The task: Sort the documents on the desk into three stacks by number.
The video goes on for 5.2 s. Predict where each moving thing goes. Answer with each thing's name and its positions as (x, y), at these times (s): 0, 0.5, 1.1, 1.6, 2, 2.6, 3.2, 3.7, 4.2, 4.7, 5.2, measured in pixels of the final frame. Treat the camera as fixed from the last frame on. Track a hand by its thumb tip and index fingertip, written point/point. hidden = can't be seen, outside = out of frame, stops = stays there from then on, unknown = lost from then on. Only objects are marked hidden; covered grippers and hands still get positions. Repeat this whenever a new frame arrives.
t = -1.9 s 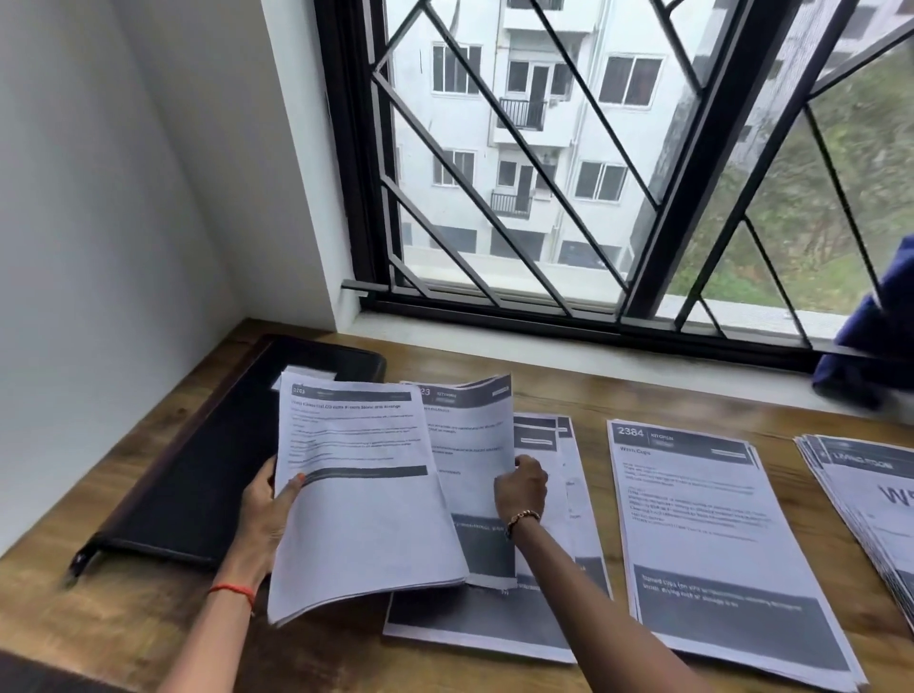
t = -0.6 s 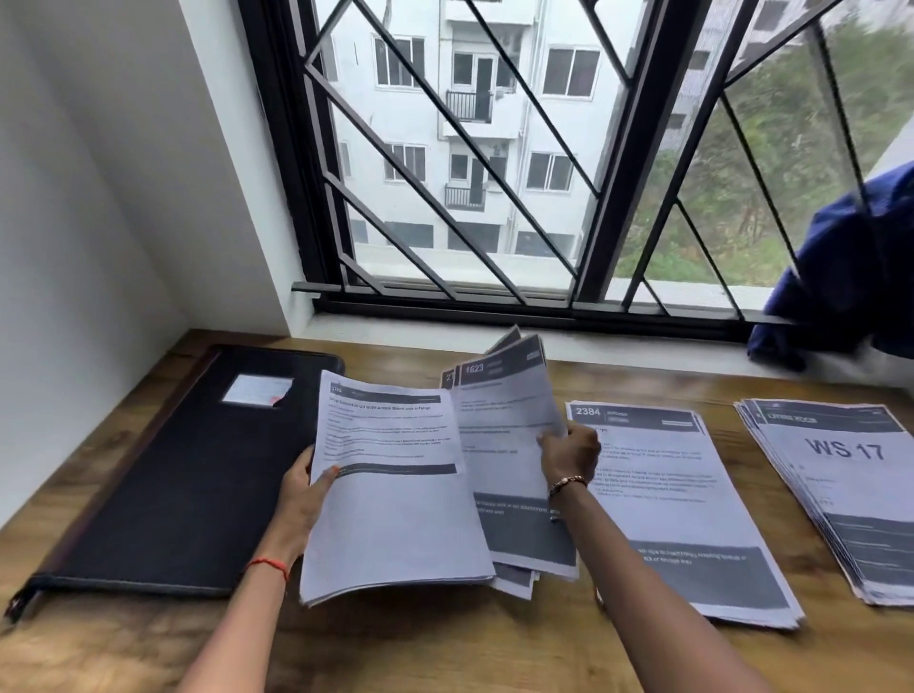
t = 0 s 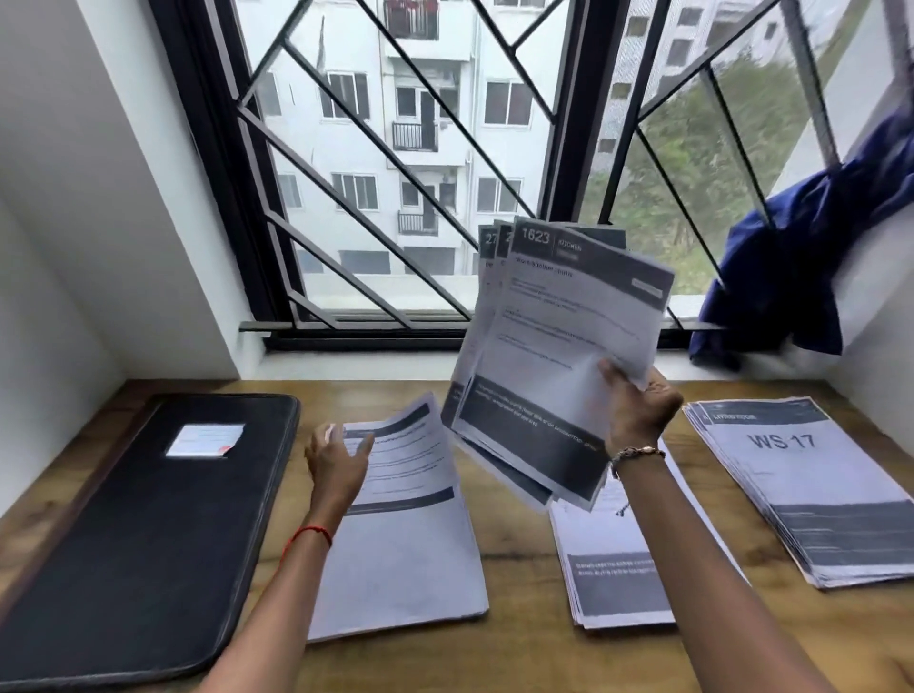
paper stack headed 1623: (557, 364) (553, 358) (594, 429) (620, 442) (629, 441) (617, 449) (514, 419) (509, 411) (596, 454) (630, 505) (632, 511)
left hand: (370, 436)/(343, 430) (448, 352)/(461, 343) (512, 411)/(484, 375) (548, 398)/(541, 370) (548, 399)/(550, 388) (570, 427)/(553, 399) (490, 446)/(471, 428) (490, 430)/(474, 423) (559, 437)/(523, 395) (606, 493)/(574, 450) (603, 497)/(576, 455)
right hand: (594, 358)/(605, 369) (604, 358)/(616, 348) (642, 417)/(649, 409) (697, 427)/(702, 418) (711, 436)/(697, 416) (660, 440)/(668, 405) (551, 443)/(564, 437) (570, 422)/(582, 452) (647, 445)/(669, 390) (674, 479)/(675, 450) (677, 486)/(674, 446)

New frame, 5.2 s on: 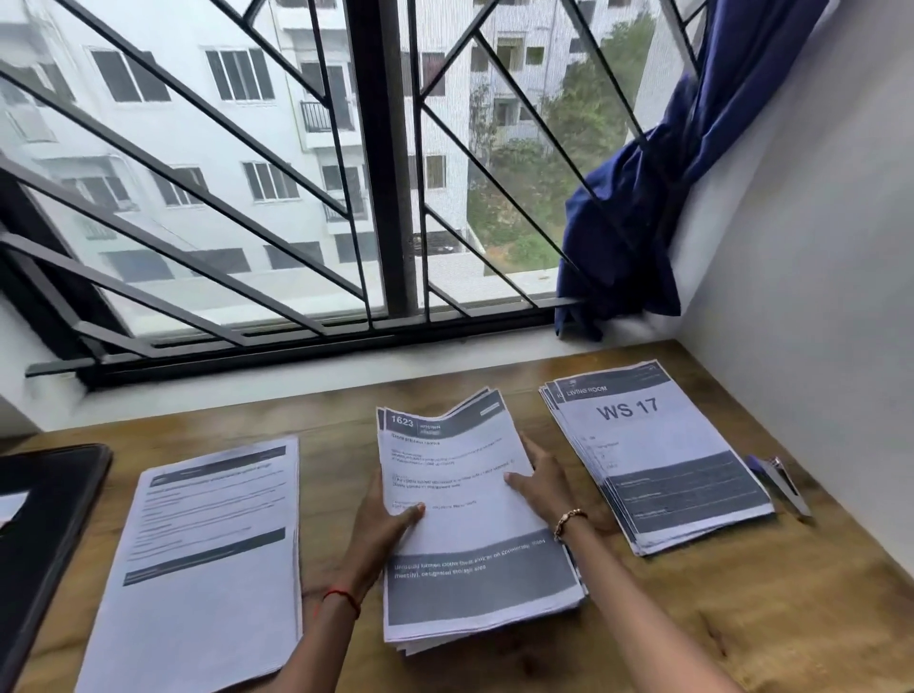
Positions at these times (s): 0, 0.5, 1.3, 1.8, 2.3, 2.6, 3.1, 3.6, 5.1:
paper stack headed 1623: (464, 514) (469, 516) (463, 503) (443, 395) (434, 415) (439, 436) (453, 524) stops
left hand: (426, 508)/(406, 465) (429, 507)/(403, 465) (411, 473)/(409, 456) (397, 395)/(383, 392) (384, 439)/(380, 427) (385, 446)/(386, 435) (389, 531)/(372, 519) (383, 523)/(376, 519) (368, 453)/(380, 467)
right hand: (510, 479)/(511, 437) (506, 475)/(518, 447) (486, 462)/(519, 458) (481, 381)/(495, 383) (478, 422)/(487, 415) (478, 433)/(486, 417) (497, 497)/(511, 485) (498, 477)/(512, 462) (501, 424)/(493, 436)

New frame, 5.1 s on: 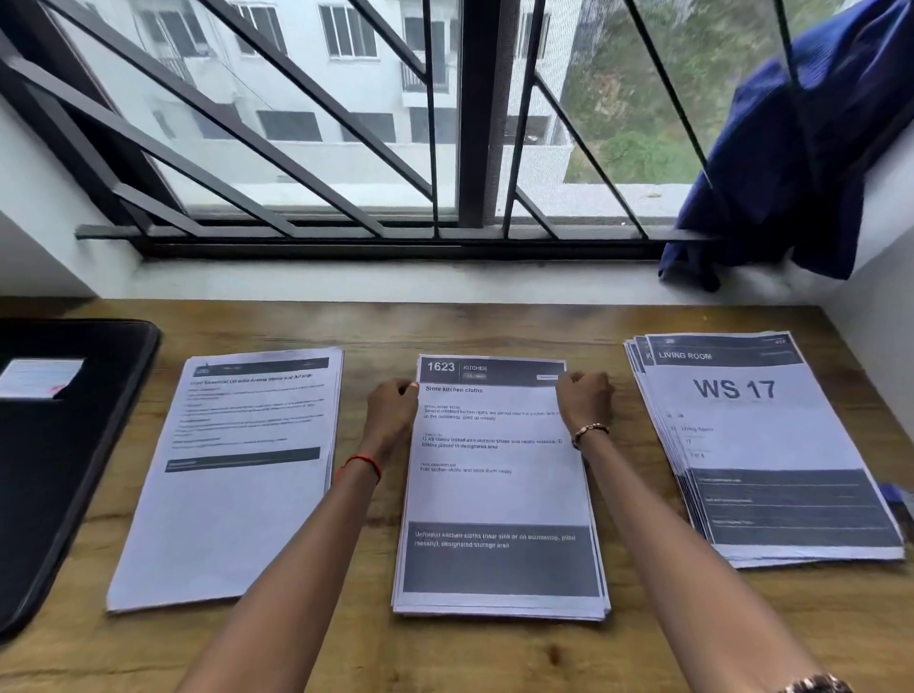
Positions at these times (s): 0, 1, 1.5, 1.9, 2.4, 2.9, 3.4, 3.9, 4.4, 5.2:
left hand: (415, 385)/(426, 401) (416, 396)/(418, 390) (416, 412)/(419, 405) (410, 468)/(413, 477) (401, 498)/(402, 514) (425, 517)/(406, 525) (427, 622)/(413, 526) (428, 622)/(416, 519) stops
right hand: (572, 380)/(560, 392) (431, 363)/(431, 362) (495, 373)/(505, 359) (584, 447)/(589, 455) (577, 479)/(581, 487) (565, 486)/(575, 497) (590, 521)/(589, 548) (540, 582)/(586, 524) (555, 630)/(591, 533) (568, 579)/(591, 536)

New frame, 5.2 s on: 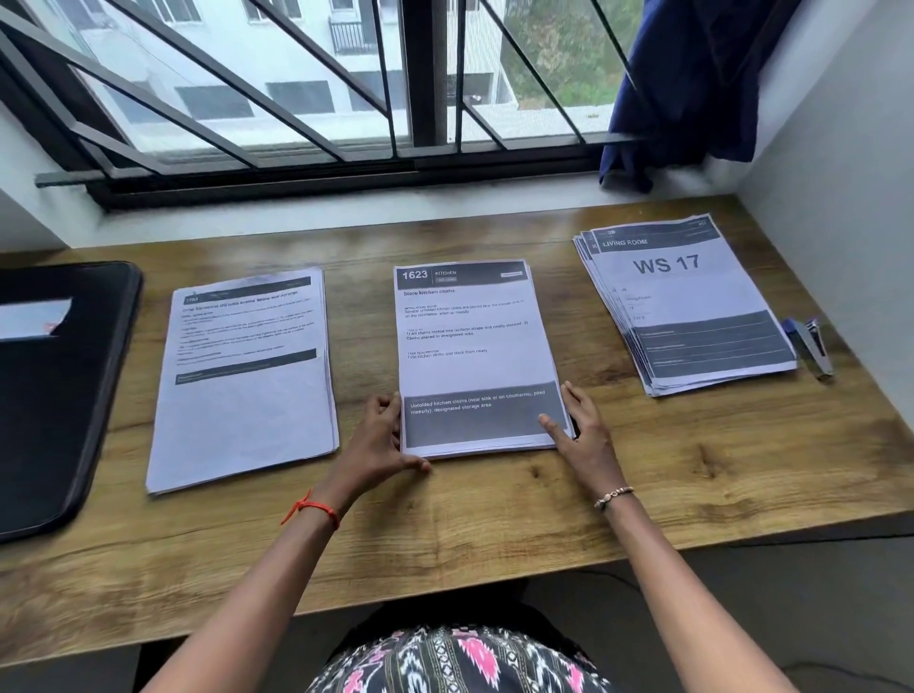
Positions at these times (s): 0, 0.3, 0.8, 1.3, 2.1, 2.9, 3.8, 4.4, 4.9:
paper stack headed WS 17: (683, 302) (683, 302) (683, 302) (683, 302) (683, 302) (676, 314) (658, 325) (665, 292) (712, 206)
left hand: (434, 464)/(410, 388) (434, 459)/(413, 388) (404, 353)/(382, 333) (393, 313)/(407, 324) (422, 286)/(418, 275) (601, 265)/(615, 286) (601, 282)/(609, 283) (600, 254)/(612, 232) (651, 202)/(633, 165)
right hand: (541, 418)/(557, 387) (542, 396)/(550, 389) (546, 326)/(551, 340) (540, 301)/(546, 313) (559, 288)/(567, 309) (724, 258)/(727, 252) (693, 266)/(691, 274) (705, 227)/(701, 227) (762, 182)/(764, 178)

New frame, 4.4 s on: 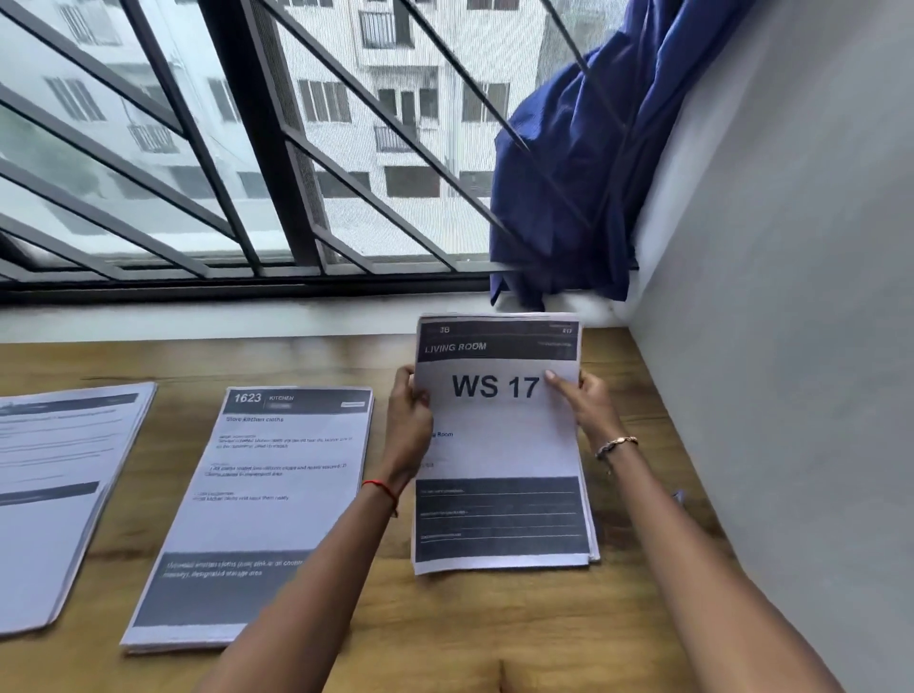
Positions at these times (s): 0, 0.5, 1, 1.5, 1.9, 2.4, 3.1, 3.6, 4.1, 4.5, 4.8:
paper stack headed WS 17: (500, 443) (496, 368) (494, 391) (497, 467) (493, 483) (493, 484) (497, 471) stops
left hand: (420, 397)/(430, 375) (421, 361)/(406, 320) (406, 382)/(398, 320) (420, 438)/(413, 392) (417, 442)/(407, 427) (406, 417)/(412, 429) (381, 392)/(377, 379) (138, 424)/(150, 415) outside outside outside
right hand: (544, 373)/(547, 371) (543, 348)/(559, 340) (562, 351)/(575, 340) (533, 416)/(553, 389) (543, 415)/(546, 416) (556, 401)/(550, 414) (519, 357)/(516, 377) (271, 376)/(265, 404) (122, 447)/(98, 477) (114, 441)/(115, 467) (124, 419)/(92, 435)

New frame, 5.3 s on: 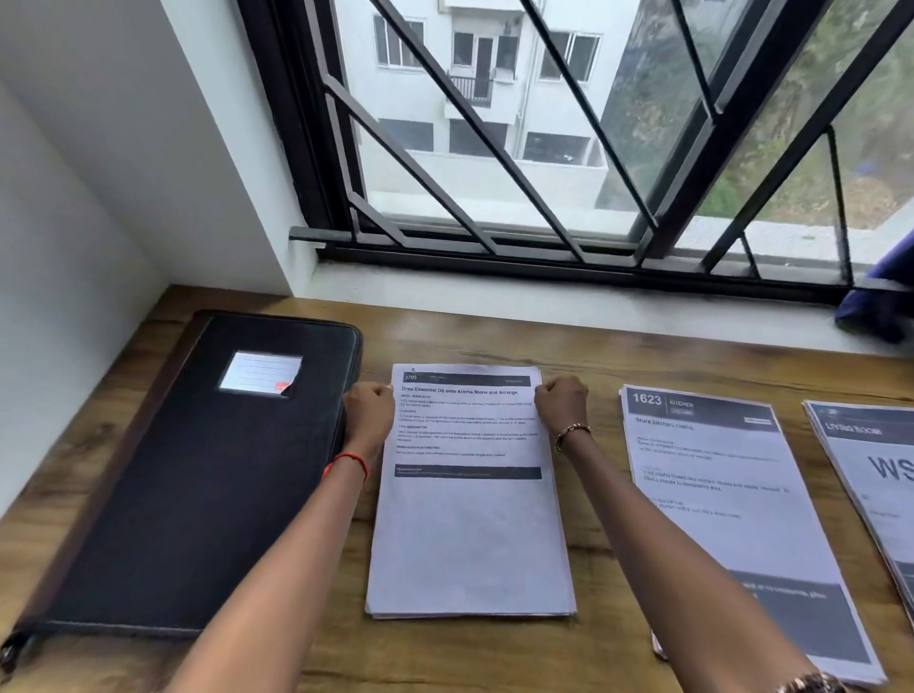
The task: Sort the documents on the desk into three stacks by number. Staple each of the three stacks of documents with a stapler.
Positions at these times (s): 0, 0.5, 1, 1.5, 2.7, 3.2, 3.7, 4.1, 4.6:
blue and silver stapler: outside outside outside outside outside outside outside (904, 399) (857, 393)
left hand: (385, 389)/(385, 410) (388, 389)/(388, 405) (391, 382)/(392, 396) (557, 442)/(535, 400) outside outside outside (892, 408)/(883, 410) (818, 419)/(838, 424)
right hand: (546, 387)/(546, 401) (548, 387)/(538, 397) (558, 383)/(552, 402) (620, 442)/(633, 412) outside outside outside (887, 384)/(889, 395) (868, 377)/(844, 382)

